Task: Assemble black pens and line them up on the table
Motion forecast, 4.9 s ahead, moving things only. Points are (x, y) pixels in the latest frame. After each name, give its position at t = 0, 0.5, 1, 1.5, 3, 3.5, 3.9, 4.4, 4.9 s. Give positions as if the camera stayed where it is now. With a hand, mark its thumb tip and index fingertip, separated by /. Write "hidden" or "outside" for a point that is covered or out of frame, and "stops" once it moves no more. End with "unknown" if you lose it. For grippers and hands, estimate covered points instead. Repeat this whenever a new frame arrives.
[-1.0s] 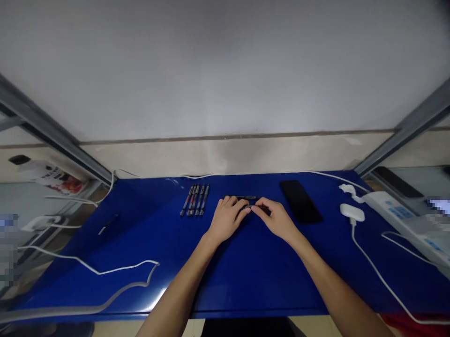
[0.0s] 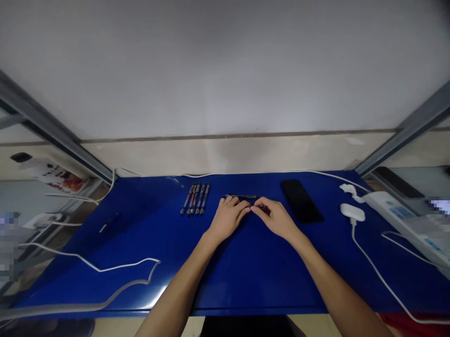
black pen: (250, 208) (251, 208) (246, 202) (253, 200) (272, 208) stops
left hand: (250, 210)/(250, 208) (252, 211)/(250, 208) (246, 202)/(249, 200) (249, 202)/(247, 202) (244, 199)/(265, 220) stops
right hand: (253, 207)/(255, 212) (256, 203)/(267, 219) (247, 216)/(242, 204) (272, 192)/(266, 194) (287, 189)/(287, 200) (291, 189)/(292, 204) stops

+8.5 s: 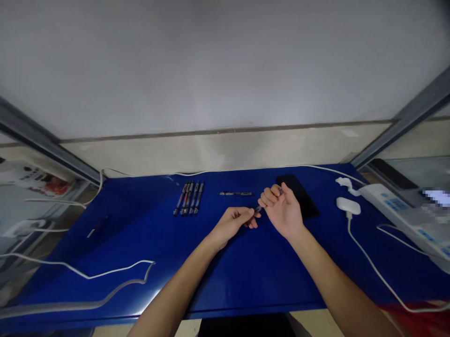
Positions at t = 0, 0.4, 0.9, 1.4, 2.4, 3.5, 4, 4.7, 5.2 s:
black pen: (262, 207) (244, 195) (227, 198) (206, 195) (205, 199) stops
black pen: (236, 194) (236, 194) (236, 194) (236, 194) (242, 200) (244, 205) stops
left hand: (254, 208)/(262, 219) (232, 192)/(234, 193) (232, 192)/(234, 192) (207, 192)/(203, 186) (237, 203)/(239, 199) (242, 206)/(240, 207) stops
right hand: (282, 182)/(281, 197) (260, 193)/(260, 209) (243, 207)/(241, 214) (246, 209)/(240, 198) (250, 201)/(246, 201) (250, 203)/(249, 204) (250, 203)/(245, 201) (249, 204)/(245, 202) (249, 204)/(245, 196)

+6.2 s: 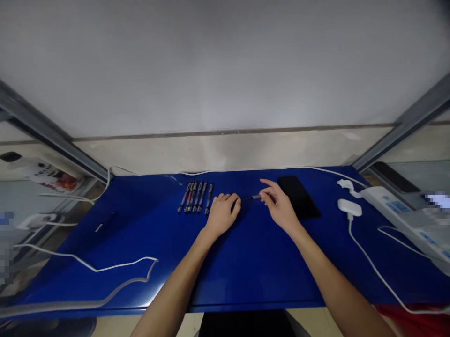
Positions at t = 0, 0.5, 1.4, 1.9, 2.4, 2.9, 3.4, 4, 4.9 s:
black pen: (239, 199) (229, 198) (232, 203) (226, 200) stops
black pen grip and tip section: (258, 197) (264, 193) (268, 191) (266, 192) (267, 191) hidden hidden hidden (266, 192)
left hand: (239, 200)/(239, 204) (233, 196)/(234, 204) (244, 201)/(238, 207) (232, 193)/(229, 205) (232, 193)/(229, 205) (231, 191)/(227, 205) (231, 192)/(228, 206) stops
right hand: (262, 193)/(260, 181) (269, 187)/(266, 190) (257, 195)/(258, 208) (258, 195)/(256, 205) (258, 194)/(257, 205) (256, 199)/(254, 199) (258, 196)/(257, 202) stops

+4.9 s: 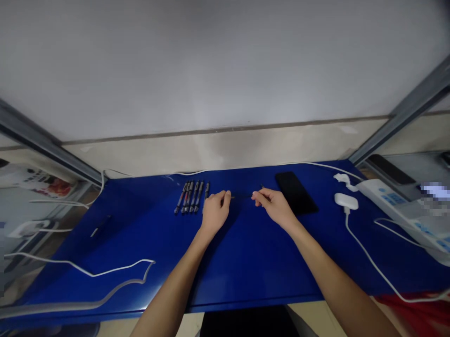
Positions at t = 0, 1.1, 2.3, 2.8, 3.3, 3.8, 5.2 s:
black pen: (222, 199) (228, 199) (244, 200) stops
left hand: (230, 192)/(228, 205) (233, 195)/(230, 205) (243, 203)/(246, 196) (241, 202)/(244, 201) (247, 207)/(247, 204) (244, 203)/(244, 205) (246, 205)/(249, 198)
right hand: (254, 193)/(253, 201) (263, 188)/(261, 187) (251, 196)/(249, 197) (251, 195)/(250, 201) (250, 196)/(253, 212) (248, 198)/(251, 210) (250, 194)/(265, 208)

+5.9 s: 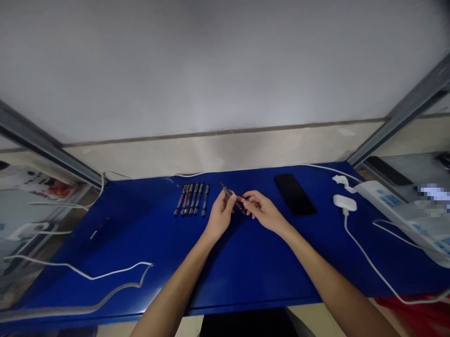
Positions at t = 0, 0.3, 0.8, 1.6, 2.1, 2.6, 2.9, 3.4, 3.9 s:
black pen: (233, 198) (229, 197) (243, 190) (258, 202) (263, 207) (266, 203) stops
left hand: (236, 195)/(237, 197) (233, 194)/(234, 197) (226, 190)/(226, 193) (253, 212)/(253, 219) (257, 211)/(261, 225) (242, 199)/(260, 216) stops
right hand: (244, 203)/(243, 198) (239, 214)/(236, 203) (259, 191)/(254, 189) (269, 183)/(258, 194) (279, 181)/(275, 201) (282, 181)/(281, 198) stops

